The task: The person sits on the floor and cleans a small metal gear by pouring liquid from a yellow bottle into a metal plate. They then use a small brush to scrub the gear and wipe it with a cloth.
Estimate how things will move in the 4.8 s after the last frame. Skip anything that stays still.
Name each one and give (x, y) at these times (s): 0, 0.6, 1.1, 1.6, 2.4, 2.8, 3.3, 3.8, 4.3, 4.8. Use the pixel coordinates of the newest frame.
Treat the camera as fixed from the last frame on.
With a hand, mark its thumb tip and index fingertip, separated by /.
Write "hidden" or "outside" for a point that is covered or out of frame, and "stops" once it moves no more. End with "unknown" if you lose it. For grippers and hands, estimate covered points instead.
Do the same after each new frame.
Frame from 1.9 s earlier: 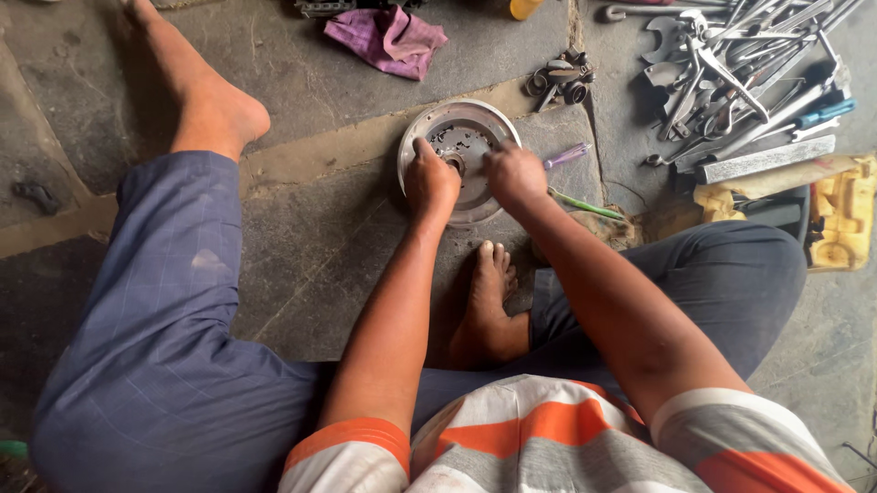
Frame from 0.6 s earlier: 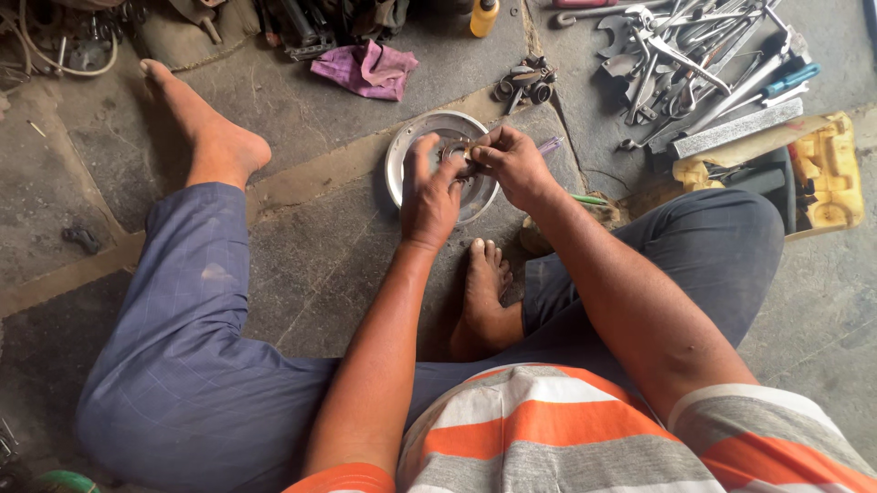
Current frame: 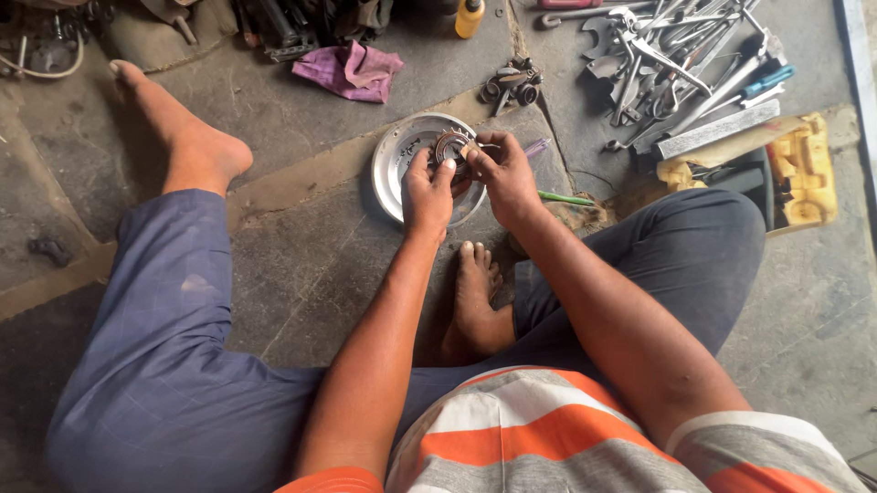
small metal gear: (454, 149) (447, 158) (454, 162) (453, 168) (457, 179) (458, 183) (452, 163) (455, 175) (442, 158) (451, 166)
left hand: (451, 160)/(449, 146) (443, 166)/(445, 153) (451, 170)/(452, 158) (450, 175)/(451, 164) (450, 182)/(453, 174) (449, 184)/(452, 174) (446, 171)/(447, 164) (452, 167)/(455, 162) (436, 160)/(435, 154) (448, 167)/(453, 165)
right hand: (474, 149)/(476, 142) (464, 154)/(457, 150) (466, 152)/(464, 155) (463, 153)/(464, 164) (460, 162)/(461, 176) (462, 170)/(462, 178) (468, 158)/(463, 159) (468, 138)/(469, 157) (488, 155)/(488, 146) (467, 159)/(472, 154)

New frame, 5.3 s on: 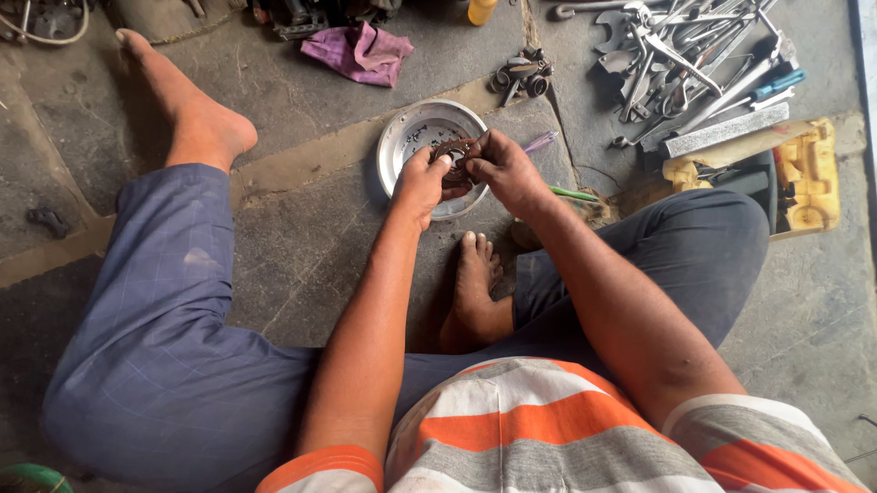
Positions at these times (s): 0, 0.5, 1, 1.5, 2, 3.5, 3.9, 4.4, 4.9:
left hand: (447, 157)/(454, 154) (451, 154)/(451, 146) (455, 160)/(459, 152) (441, 155)/(446, 144) (449, 162)/(457, 149) (443, 161)/(448, 150) (444, 153)/(435, 137) (455, 173)/(461, 155) (455, 173)/(462, 158)
right hand: (468, 165)/(473, 157) (470, 150)/(479, 143) (470, 148)/(474, 141) (467, 159)/(472, 152) (470, 161)/(476, 156) (480, 138)/(480, 135) (468, 153)/(474, 152) (467, 156)/(474, 151) (465, 161)/(471, 155)

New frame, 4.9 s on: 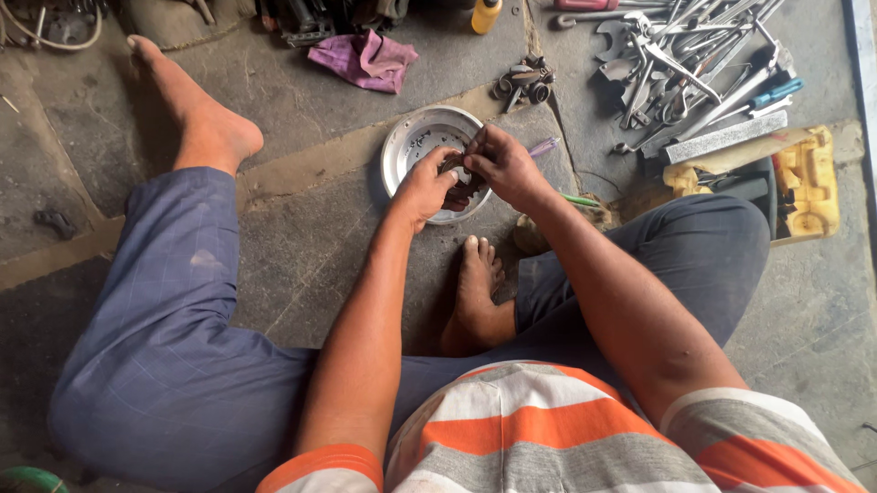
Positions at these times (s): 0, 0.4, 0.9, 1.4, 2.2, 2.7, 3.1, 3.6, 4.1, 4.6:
small metal gear: (460, 174) (451, 160) (452, 160) (456, 165) (438, 156) (450, 149) (461, 157) (442, 136) (456, 137) (463, 130)
thin metal scraper blade: (474, 142) hidden hidden hidden hidden hidden hidden (488, 124) (475, 129) (508, 111)
left hand: (456, 176)/(463, 161) (446, 159)/(449, 151) (449, 157)/(450, 152) (452, 162)/(454, 156) (439, 158)/(438, 147) (450, 153)/(449, 136) (463, 159)/(464, 142) (439, 139)/(431, 127) (455, 142)/(450, 127) (459, 141)/(457, 128)
right hand: (467, 163)/(472, 158) (469, 157)/(476, 151) (468, 161)/(474, 154) (471, 162)/(474, 155) (499, 136)/(501, 137) (473, 144)/(467, 151) (467, 142)/(474, 154) (491, 132)/(491, 124) (478, 135)/(486, 129) (484, 135)/(494, 127)

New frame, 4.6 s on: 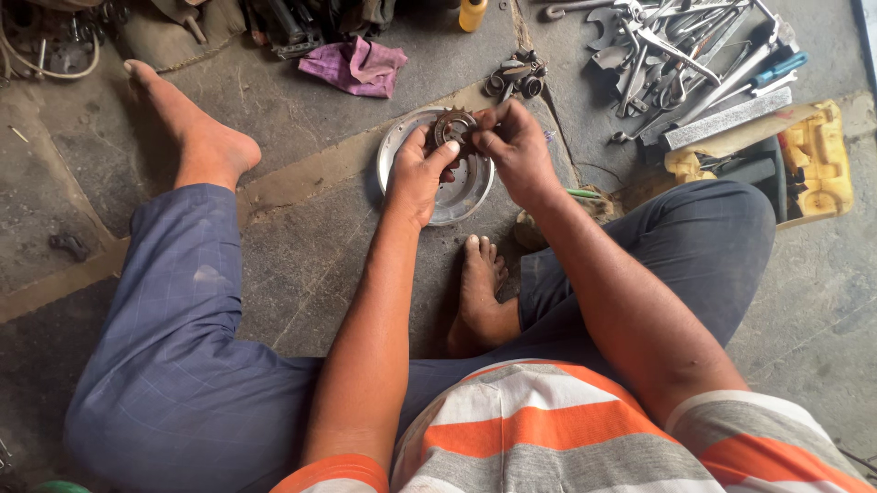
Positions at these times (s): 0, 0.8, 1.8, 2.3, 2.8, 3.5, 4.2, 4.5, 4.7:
small metal gear: (455, 131) (456, 148) (461, 162) (446, 152) (449, 162) (451, 160) (447, 155) (452, 155) (458, 162)
thin metal scraper blade: (499, 110) (497, 110) (475, 132) (464, 142) (463, 147) (462, 154) (466, 149) hidden hidden
left hand: (452, 142)/(450, 129) (451, 146)/(453, 134) (456, 161)/(459, 148) (446, 148)/(449, 135) (452, 168)/(449, 144) (443, 169)/(445, 147) (447, 154)/(448, 141) (447, 160)/(450, 147) (452, 162)/(455, 149)
right hand: (476, 135)/(486, 127) (471, 141)/(482, 133) (479, 137)/(480, 131) (465, 145)/(475, 141) (465, 156)/(472, 147) (465, 163)/(468, 153) (468, 154)/(476, 149) (466, 154)/(471, 146) (465, 150)/(470, 140)

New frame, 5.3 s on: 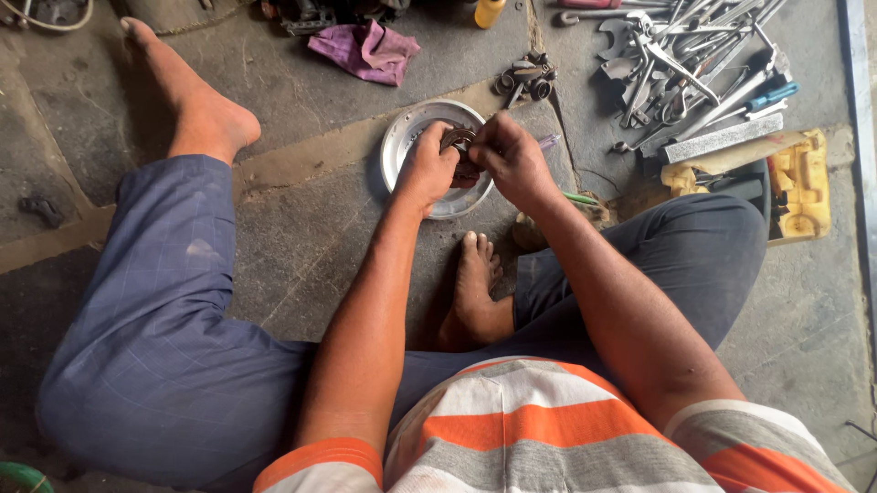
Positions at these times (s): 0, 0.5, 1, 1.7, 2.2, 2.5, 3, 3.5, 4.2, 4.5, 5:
small metal gear: (460, 148) (468, 158) (456, 143) (448, 149) (466, 153) (471, 163) (457, 142) (474, 167) (460, 154) (467, 157) (465, 142)
left hand: (457, 150)/(463, 139) (468, 160)/(476, 142) (451, 147)/(448, 126) (447, 150)/(446, 130) (465, 155)/(470, 139) (470, 166)/(478, 147) (455, 151)/(450, 130) (468, 166)/(472, 151) (453, 156)/(455, 136) (458, 161)/(460, 145) (462, 144)/(456, 134)
right hand: (473, 147)/(482, 141) (473, 130)/(481, 124) (475, 141)/(484, 140) (496, 126)/(497, 123) (476, 143)/(485, 139) (478, 128)/(481, 125) (476, 149)/(484, 146) (475, 151)/(477, 140) (479, 159)/(484, 147) (482, 161)/(484, 149) (482, 147)/(491, 143)

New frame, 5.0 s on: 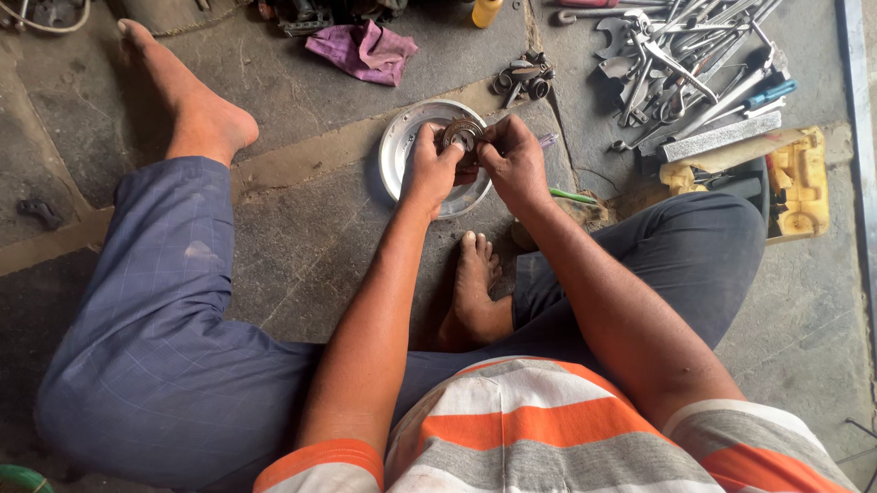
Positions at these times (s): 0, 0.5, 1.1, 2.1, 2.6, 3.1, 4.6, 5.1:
small metal gear: (463, 140) (466, 147) (467, 151) (470, 162) (462, 156) (458, 160) (459, 150) (445, 144)
thin metal scraper blade: (488, 131) (507, 102) (510, 105) (511, 101) hidden hidden hidden (492, 128)
left hand: (460, 142)/(454, 131) (464, 152)/(462, 133) (464, 151)/(461, 132) (464, 161)/(465, 152) (458, 157)/(458, 142) (459, 162)/(458, 150) (455, 153)/(455, 143) (445, 143)/(443, 131)
right hand: (480, 145)/(489, 141) (485, 135)/(491, 127) (484, 141)/(490, 134) (481, 149)/(484, 139) (478, 152)/(483, 141) (476, 161)/(480, 148) (478, 157)/(481, 144) (494, 133)/(494, 132)

